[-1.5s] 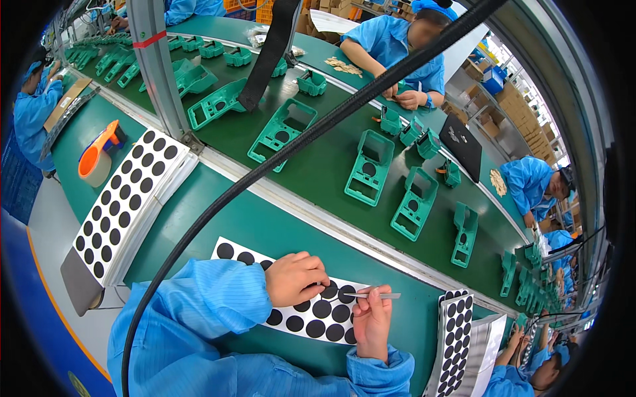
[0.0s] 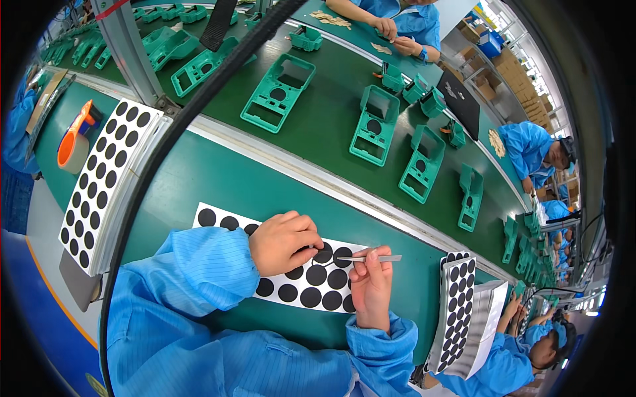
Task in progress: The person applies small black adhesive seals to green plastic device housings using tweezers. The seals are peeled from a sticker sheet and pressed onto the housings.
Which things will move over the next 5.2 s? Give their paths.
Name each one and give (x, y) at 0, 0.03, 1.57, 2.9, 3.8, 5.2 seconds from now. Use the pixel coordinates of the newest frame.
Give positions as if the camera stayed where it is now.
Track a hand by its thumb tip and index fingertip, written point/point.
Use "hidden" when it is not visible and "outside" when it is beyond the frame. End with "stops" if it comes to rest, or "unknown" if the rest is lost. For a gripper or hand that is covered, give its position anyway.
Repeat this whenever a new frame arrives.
metal tweezers: (370, 259) (369, 259) (363, 256) (355, 252) (350, 252) (331, 244)
green plastic housing: (203, 66) (203, 66) (203, 66) (203, 66) (203, 66) (226, 77)
black adhesive ring seal: (322, 254) (322, 254) (313, 251) (304, 249) (298, 248) (280, 246)
left hand: (308, 252)/(319, 247) (308, 252)/(319, 247) (300, 249)/(308, 243) (290, 246)/(297, 239) unknown
right hand: (375, 252)/(373, 256) (375, 252)/(373, 256) (368, 249)/(366, 255) (360, 245)/(358, 252) (354, 244)/(353, 251) (335, 237)/(338, 240)

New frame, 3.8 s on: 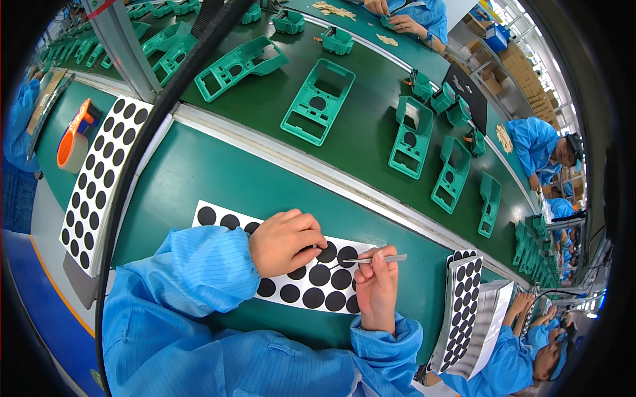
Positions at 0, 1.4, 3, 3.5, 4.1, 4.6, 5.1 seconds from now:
metal tweezers: (377, 260) (359, 253) (362, 259) stops
green plastic housing: (237, 68) (246, 74) (323, 220) (322, 221) (321, 221) (318, 224) (316, 227)
black adhesive ring seal: (327, 256) (310, 256) (308, 241) stops
right hand: (381, 253)/(379, 259) (364, 246)/(365, 249) (359, 250)/(363, 253) (357, 250)/(363, 254) (354, 251)/(361, 253) stops

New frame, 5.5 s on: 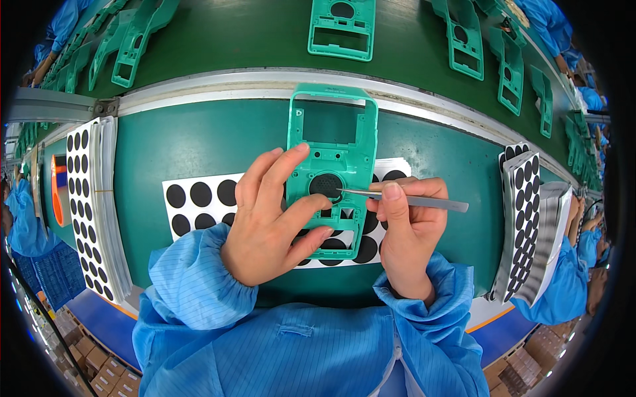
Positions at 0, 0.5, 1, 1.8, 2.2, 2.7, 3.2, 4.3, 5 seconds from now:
metal tweezers: (403, 198) (402, 201) (401, 204) (401, 207) (400, 213) (380, 224) (386, 233) (396, 226) (409, 219)
green plastic housing: (330, 174) hidden hidden (331, 172) (331, 174) (331, 172) (333, 172) hidden (345, 171)
black adhesive ring seal: (325, 189) (325, 187) (325, 187) (326, 187) (327, 187) (327, 186) (327, 186) (333, 187) (339, 188)
right hand: (389, 189)/(402, 188) (380, 196)/(399, 191) (374, 197)/(394, 190) (373, 200)/(392, 192) (370, 204)/(388, 198) (347, 213)/(363, 207) (349, 217)/(370, 214) (365, 210)/(385, 207) (380, 205)/(399, 203)

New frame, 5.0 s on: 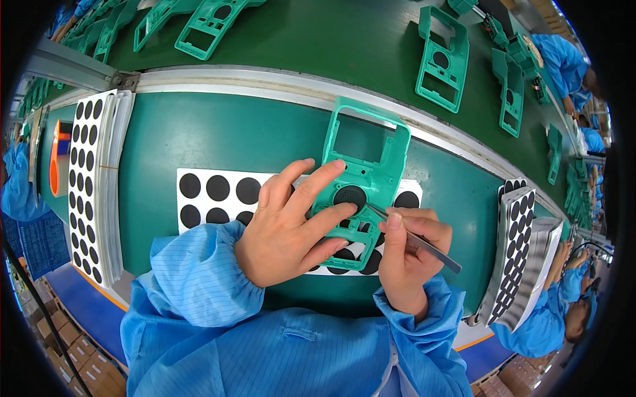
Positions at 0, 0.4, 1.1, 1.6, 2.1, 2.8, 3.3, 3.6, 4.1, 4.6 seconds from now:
left hand: (335, 243)/(345, 214) (337, 245)/(356, 215) (339, 247)/(353, 218) (340, 247)/(353, 218) (341, 247)/(354, 217) stops
right hand: (388, 222)/(406, 221) (407, 214)/(421, 211) (386, 228)/(402, 226) (385, 229)/(398, 224) (387, 227)/(401, 222) (387, 226)/(400, 222) (387, 227)/(397, 223) (387, 229)/(400, 223) (394, 224)/(407, 221) (393, 225)/(405, 222)

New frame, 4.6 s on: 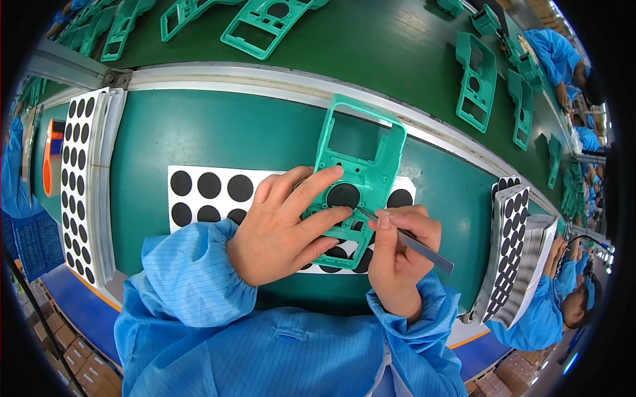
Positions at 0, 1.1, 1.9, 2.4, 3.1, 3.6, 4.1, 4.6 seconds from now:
metal tweezers: (404, 238) (417, 223) (415, 217) (417, 212) (465, 226) (457, 211) (404, 219) (397, 221)
green plastic housing: hidden hidden (353, 182) (352, 182) (312, 109) (417, 38) (351, 22) (351, 22)
black adhesive ring seal: (343, 198) hidden (345, 198) (345, 197) (309, 123) (417, 42) (352, 24) (352, 24)
right hand: (378, 220)/(391, 217) (411, 211)/(419, 206) (409, 204)/(417, 198) (421, 197)/(424, 193) (461, 211)/(466, 204) (447, 186)/(442, 180) (382, 218)/(385, 205) (376, 219)/(378, 213)

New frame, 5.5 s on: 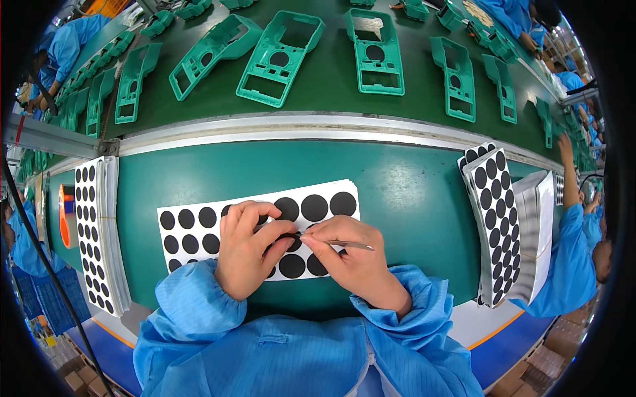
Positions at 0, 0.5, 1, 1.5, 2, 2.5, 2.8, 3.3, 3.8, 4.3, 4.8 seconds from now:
metal tweezers: (338, 242) (343, 244) (391, 219) (381, 201) (381, 202) (366, 216) (357, 230) (348, 240) stops
green plastic housing: (209, 57) (209, 57) (209, 57) (220, 63) (201, 126) (280, 207) stops
black adhesive ring seal: (289, 239) (288, 240) (295, 243) (291, 214) (305, 213) (286, 216) (282, 222) (276, 224) stops
left hand: (285, 245)/(288, 230) (287, 254)/(290, 233) (229, 282)/(247, 218) (207, 47)/(220, 26) (166, 115)/(177, 97) (244, 209)/(247, 177) (264, 256)/(256, 196) (263, 261)/(256, 202) unknown
right hand: (308, 240)/(312, 240) (315, 250)/(319, 248) (375, 218)/(383, 217) (359, 196)/(363, 199) (377, 193)/(377, 197) (361, 206)/(368, 207) (345, 223)/(361, 218) (323, 234)/(344, 227) (322, 234)/(342, 226) stops

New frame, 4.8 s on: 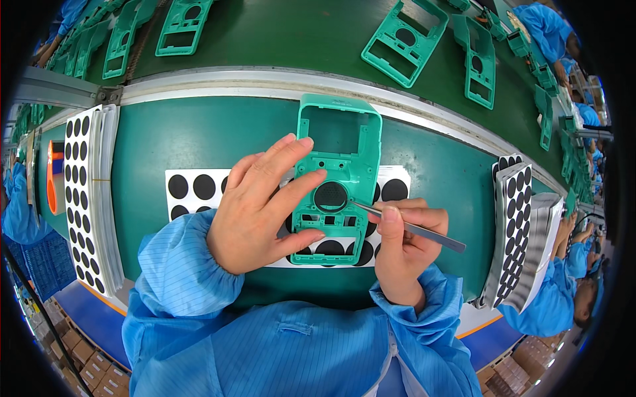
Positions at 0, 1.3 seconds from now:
metal tweezers: (409, 225) (436, 226)
left hand: (309, 238)/(320, 177) (319, 239)/(346, 206)
right hand: (383, 215)/(403, 212) (414, 218)/(440, 214)

